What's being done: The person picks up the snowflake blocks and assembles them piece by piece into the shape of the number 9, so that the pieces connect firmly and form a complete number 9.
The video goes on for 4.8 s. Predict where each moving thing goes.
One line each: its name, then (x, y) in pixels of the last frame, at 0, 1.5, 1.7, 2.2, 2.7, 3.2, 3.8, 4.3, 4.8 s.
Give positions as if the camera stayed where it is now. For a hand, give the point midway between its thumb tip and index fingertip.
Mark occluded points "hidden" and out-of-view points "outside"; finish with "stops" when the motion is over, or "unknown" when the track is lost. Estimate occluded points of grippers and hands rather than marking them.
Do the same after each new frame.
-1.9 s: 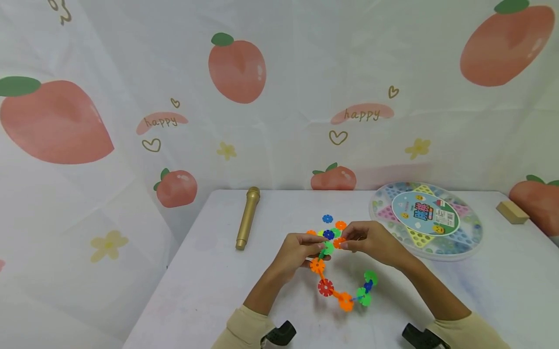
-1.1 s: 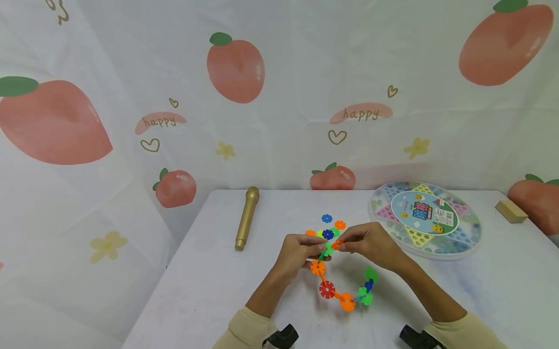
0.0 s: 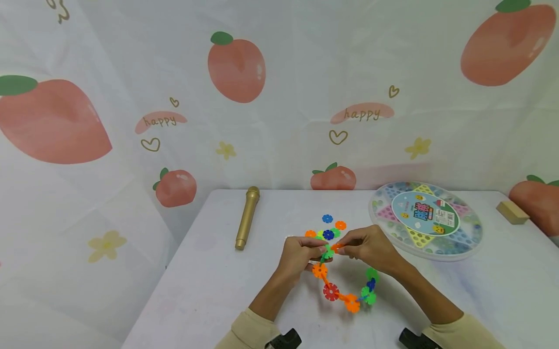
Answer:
yellow snowflake block: hidden hidden (352, 235) (352, 235) (353, 235) (352, 242) (342, 243) stops
right hand: (335, 252) (339, 247) (346, 237) (348, 232) (349, 238) (348, 243) (340, 242) stops

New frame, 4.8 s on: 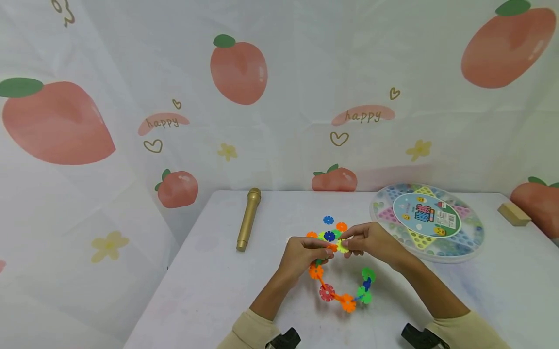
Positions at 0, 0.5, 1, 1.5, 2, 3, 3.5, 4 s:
multicolored snowflake block chain: (327, 293) (326, 295) (336, 294) (345, 301) (340, 305) stops
orange snowflake block: (332, 247) (333, 250) (331, 248) (327, 253) (323, 258) stops
yellow snowflake block: (341, 246) (340, 250) (338, 245) (337, 249) (331, 251) stops
orange snowflake block: (341, 227) (341, 227) (341, 227) (341, 227) (341, 227) (342, 226) (343, 231) (346, 238)
right hand: (340, 244) (336, 245) (337, 242) (336, 245) (339, 240) (339, 228) (340, 233) (347, 240)

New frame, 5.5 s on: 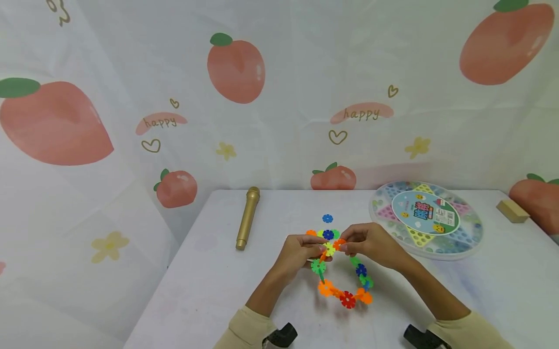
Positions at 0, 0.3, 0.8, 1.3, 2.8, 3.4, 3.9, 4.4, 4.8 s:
orange snowflake block: (339, 244) (338, 245) (337, 248) (338, 250) (328, 245) stops
right hand: (340, 249) (337, 250) (337, 253) (337, 253) (336, 235) (332, 237) (335, 239) stops

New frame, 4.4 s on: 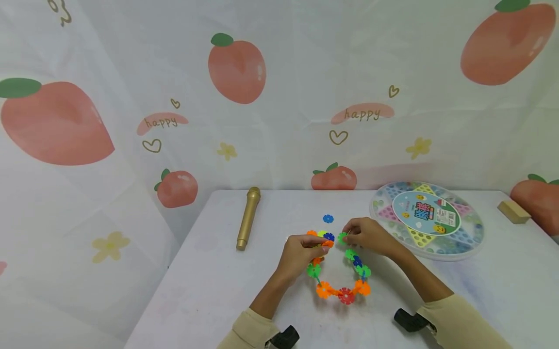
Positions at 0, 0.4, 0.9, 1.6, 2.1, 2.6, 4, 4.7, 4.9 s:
multicolored snowflake block chain: (346, 296) (348, 297) (347, 298) (346, 299) (349, 300) (350, 301) (357, 301) (360, 300) (360, 298)
orange snowflake block: (316, 262) (317, 263) (317, 263) (317, 265) (318, 265) (317, 266) (319, 278) stops
orange snowflake block: (328, 244) (329, 245) (330, 246) (330, 247) (329, 248) (329, 248) (324, 257) stops
green snowflake block: (342, 238) (342, 239) (340, 242) (338, 243) (337, 244) (336, 246) (333, 251) stops
right hand: (341, 240) (339, 239) (338, 240) (336, 243) (335, 244) (335, 246) (338, 243) (336, 233) (333, 228)

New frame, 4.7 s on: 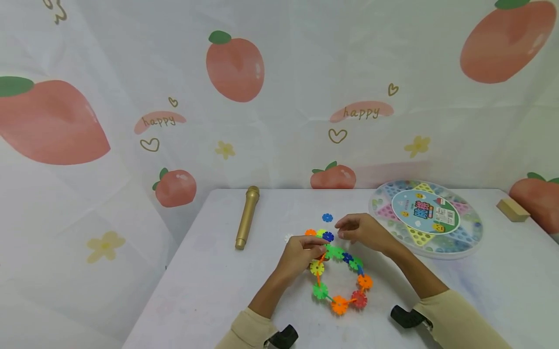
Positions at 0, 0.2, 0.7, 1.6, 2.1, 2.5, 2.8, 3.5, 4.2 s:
light blue snowflake block: (328, 217) (328, 217) (328, 217) (328, 223) (335, 230) (337, 234) (336, 238) (335, 242) (334, 246)
right hand: (335, 232) (332, 227) (325, 218) (326, 226) (333, 235) (336, 239) (335, 242) (335, 246) (333, 250)

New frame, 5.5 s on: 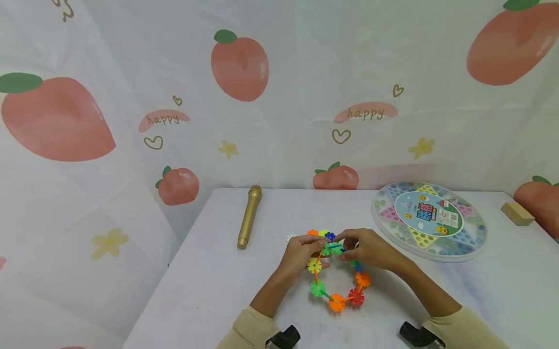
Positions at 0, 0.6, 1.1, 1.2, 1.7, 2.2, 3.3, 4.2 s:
multicolored snowflake block chain: (356, 297) (359, 292) (360, 293) (360, 293) (358, 294) (358, 295) (331, 295) (334, 301)
right hand: (334, 253) (338, 245) (337, 247) (337, 247) (335, 248) (335, 250) (334, 233) (326, 236)

